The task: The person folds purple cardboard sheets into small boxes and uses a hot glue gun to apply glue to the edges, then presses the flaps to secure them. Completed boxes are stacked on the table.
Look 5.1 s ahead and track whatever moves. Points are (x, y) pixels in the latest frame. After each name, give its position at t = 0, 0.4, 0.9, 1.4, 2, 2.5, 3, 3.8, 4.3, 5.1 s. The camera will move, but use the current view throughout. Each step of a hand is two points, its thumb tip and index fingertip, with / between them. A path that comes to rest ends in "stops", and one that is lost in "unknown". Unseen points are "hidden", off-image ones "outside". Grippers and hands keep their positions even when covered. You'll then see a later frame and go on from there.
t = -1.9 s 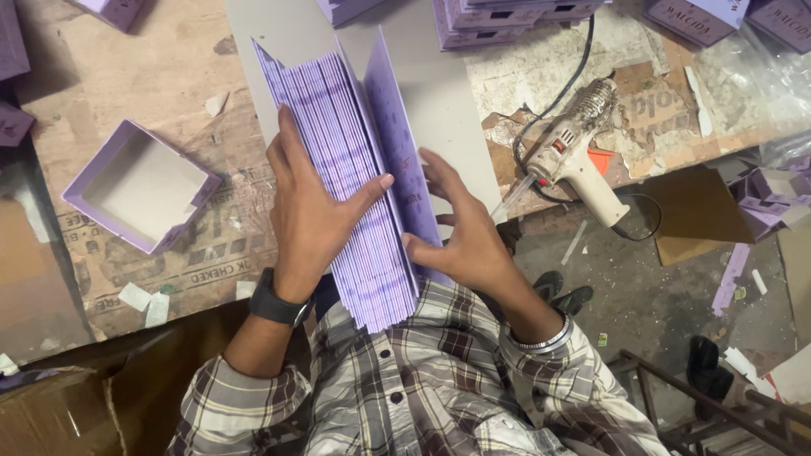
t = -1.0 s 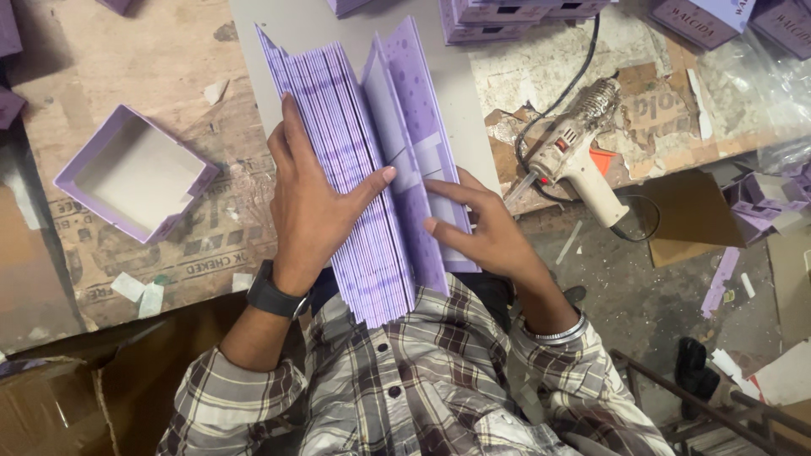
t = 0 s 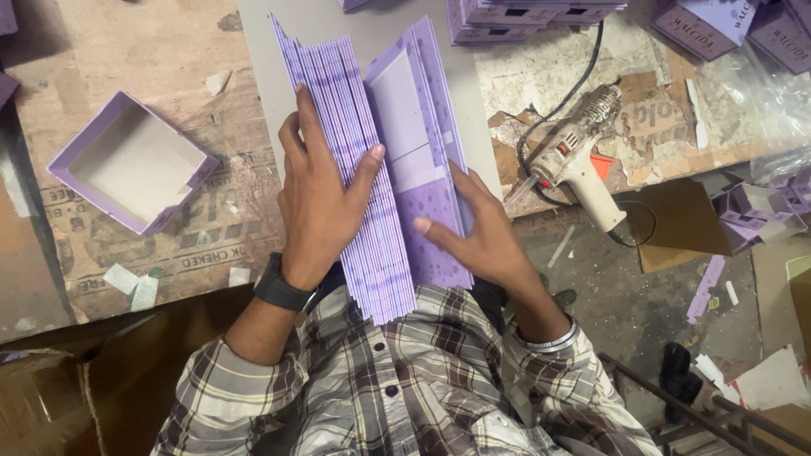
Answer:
purple dotted cardboard cover sheet: hidden hidden hidden hidden (421, 157) (444, 177) (574, 263) (437, 170) (443, 163) hidden
left hand: (384, 149)/(296, 89) (382, 150)/(294, 88) (379, 148)/(297, 92) (379, 143)/(299, 86) (409, 172)/(303, 84) (408, 178)/(319, 84) (400, 177)/(314, 87) (397, 158)/(327, 88) (395, 157)/(327, 85) (392, 162)/(326, 94)
right hand: (415, 224)/(439, 154) (424, 229)/(445, 153) (415, 232)/(442, 147) (404, 235)/(439, 146) (437, 215)/(463, 140) (469, 204)/(475, 157) (549, 216)/(553, 186) (397, 177)/(423, 99) (431, 128)/(440, 64) (436, 225)/(420, 167)

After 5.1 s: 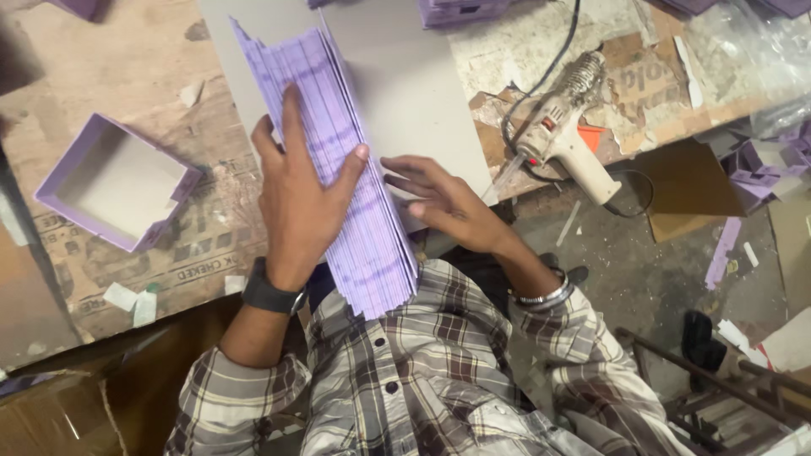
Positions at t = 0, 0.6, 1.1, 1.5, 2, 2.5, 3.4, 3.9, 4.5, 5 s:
stack of flat purple cardboard sheets: (337, 171) (380, 151) (375, 152) (372, 151) (366, 155) (364, 159) (375, 154) (368, 154) (374, 150) (322, 141)
left hand: (360, 154)/(283, 91) (377, 178)/(314, 128) (360, 183)/(303, 123) (298, 189)/(224, 105) (329, 173)/(278, 125) (310, 177)/(268, 122) (328, 180)/(260, 120) (285, 192)/(205, 110) (336, 196)/(320, 169) (257, 178)/(156, 68)
right hand: (411, 214)/(389, 156) (386, 206)/(426, 112) (371, 203)/(414, 106) (375, 201)/(417, 105) (345, 219)/(417, 107) (349, 224)/(409, 104) (359, 216)/(421, 98) (354, 212)/(412, 100) (365, 213)/(423, 97) (389, 196)/(344, 85)

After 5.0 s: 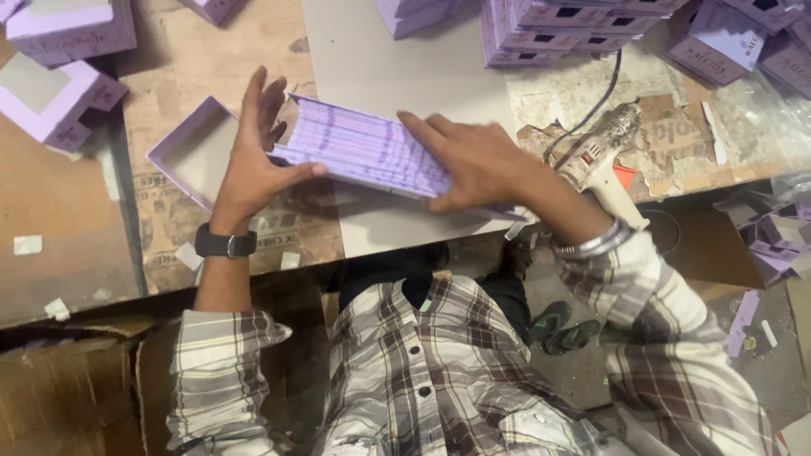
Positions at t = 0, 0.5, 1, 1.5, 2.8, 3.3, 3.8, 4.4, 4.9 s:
stack of flat purple cardboard sheets: (387, 155) (411, 159) (409, 147) (425, 156) (412, 126) (406, 137) stops
open purple box tray: (200, 152) (200, 152) (200, 152) (200, 152) (200, 152) (200, 152) (200, 152) (416, 227) (477, 256)
left hand: (326, 179)/(258, 78) (308, 139)/(301, 75) (294, 153)/(282, 99) (427, 198)/(440, 115) (395, 147)/(352, 121) (395, 166)/(375, 146) (338, 193)/(320, 164) (350, 276)/(357, 280) (388, 292)/(400, 298)
right hand: (436, 212)/(411, 110) (471, 223)/(530, 144) (468, 195)/(507, 126) (465, 200)/(504, 137) (429, 137)/(433, 152) (438, 183)/(450, 149) (482, 212)/(495, 165) (469, 293)/(484, 201) (499, 332)/(525, 218)

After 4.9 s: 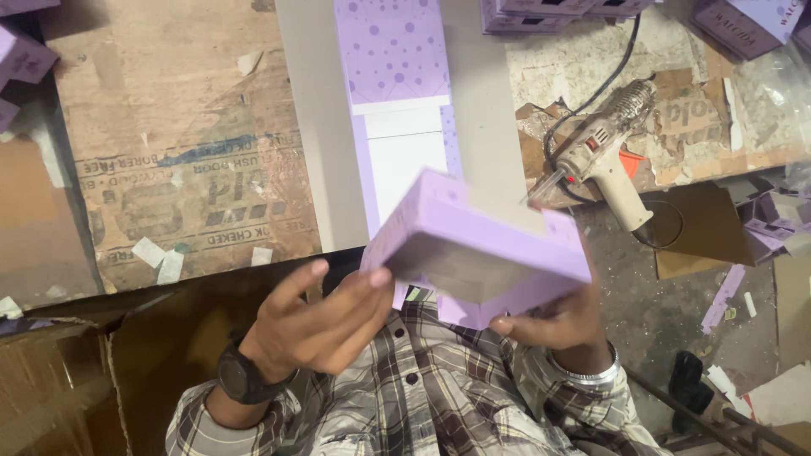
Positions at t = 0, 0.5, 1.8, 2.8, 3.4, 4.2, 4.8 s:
open purple box tray: (475, 251) (437, 201) (409, 123) (448, 159) (437, 163) (432, 169) (415, 137)
hot glue gun: (602, 149) (602, 149) (603, 132) (525, 292) (597, 279) (584, 279) (612, 135)
left hand: (381, 284)/(394, 291) (399, 278)/(394, 263) (401, 179)/(382, 120) (405, 218)/(403, 159) (400, 213)/(398, 156) (408, 214)/(405, 165) (390, 187)/(373, 123)
right hand: (498, 327)/(528, 206) (546, 187)/(550, 126) (574, 177)/(622, 142) (546, 336)/(509, 266) (602, 301)/(558, 259) (602, 303)/(559, 265) (606, 165)/(630, 117)

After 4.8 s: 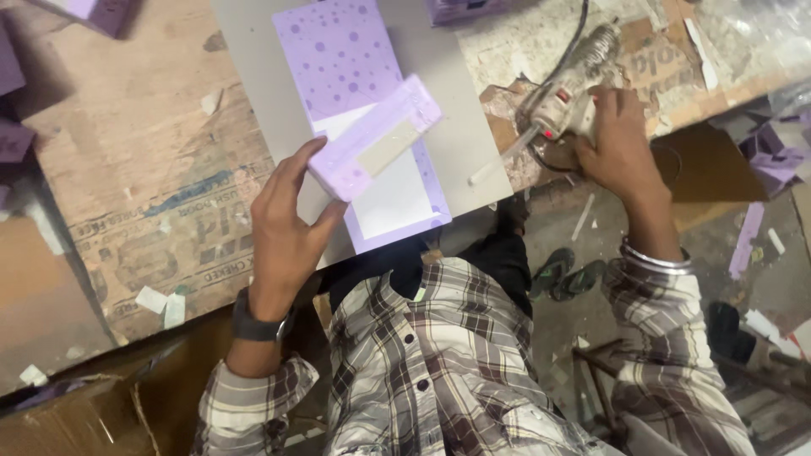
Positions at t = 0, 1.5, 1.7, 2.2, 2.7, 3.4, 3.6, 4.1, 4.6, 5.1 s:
open purple box tray: (374, 139) (367, 101) (367, 103) (367, 105) (374, 94) (369, 94) (365, 93) (366, 81) (346, 117) (340, 85)
purple dotted cover sheet with white panel: (355, 117) (372, 169) (377, 166) (371, 170) (370, 167) (371, 163) (372, 161) (359, 139) (360, 165) (361, 152)
left hand: (348, 195)/(316, 136) (330, 151)/(300, 106) (333, 151)/(301, 108) (329, 157)/(297, 118) (331, 157)/(300, 112) (330, 142)/(297, 102) (329, 144)/(302, 108) (311, 154)/(276, 96) (319, 165)/(303, 138) (327, 151)/(282, 97)
right hand: (573, 133)/(588, 80) (405, 119)/(395, 81) (409, 117)/(398, 82) (427, 114)/(400, 96) (410, 118)/(400, 109) (416, 115)/(402, 99) (413, 118)/(401, 98) (413, 115)/(407, 97) (420, 126)/(390, 89) (404, 122)/(400, 50)

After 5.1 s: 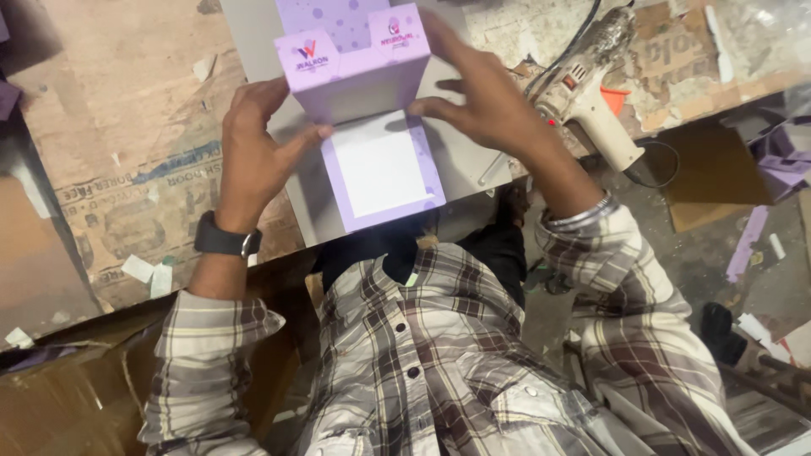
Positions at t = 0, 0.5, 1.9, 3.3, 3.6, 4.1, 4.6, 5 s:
open purple box tray: (355, 66) (365, 69) (376, 78) (381, 80) (394, 151) (394, 167) (392, 160) (377, 143)
hot glue gun: (588, 94) (591, 87) (477, 265) (607, 136) (561, 79) (582, 86) stops
purple dotted cover sheet with white panel: (373, 137) (375, 134) (377, 145) (396, 138) (363, 86) (367, 106) (369, 101) (358, 84)
left hand: (337, 133)/(294, 74) (335, 114)/(310, 53) (345, 126)/(310, 73) (331, 116)/(316, 78) (325, 201)/(352, 175) (348, 241)/(368, 204) (356, 194)/(324, 126) (354, 177)/(335, 113)
right hand: (419, 108)/(420, 33) (565, 129)/(611, 72) (473, 284)/(468, 284) (572, 166)/(578, 153) (548, 106)/(565, 63) (452, 177)/(446, 154) (451, 184)/(438, 114) (436, 167)/(422, 109)

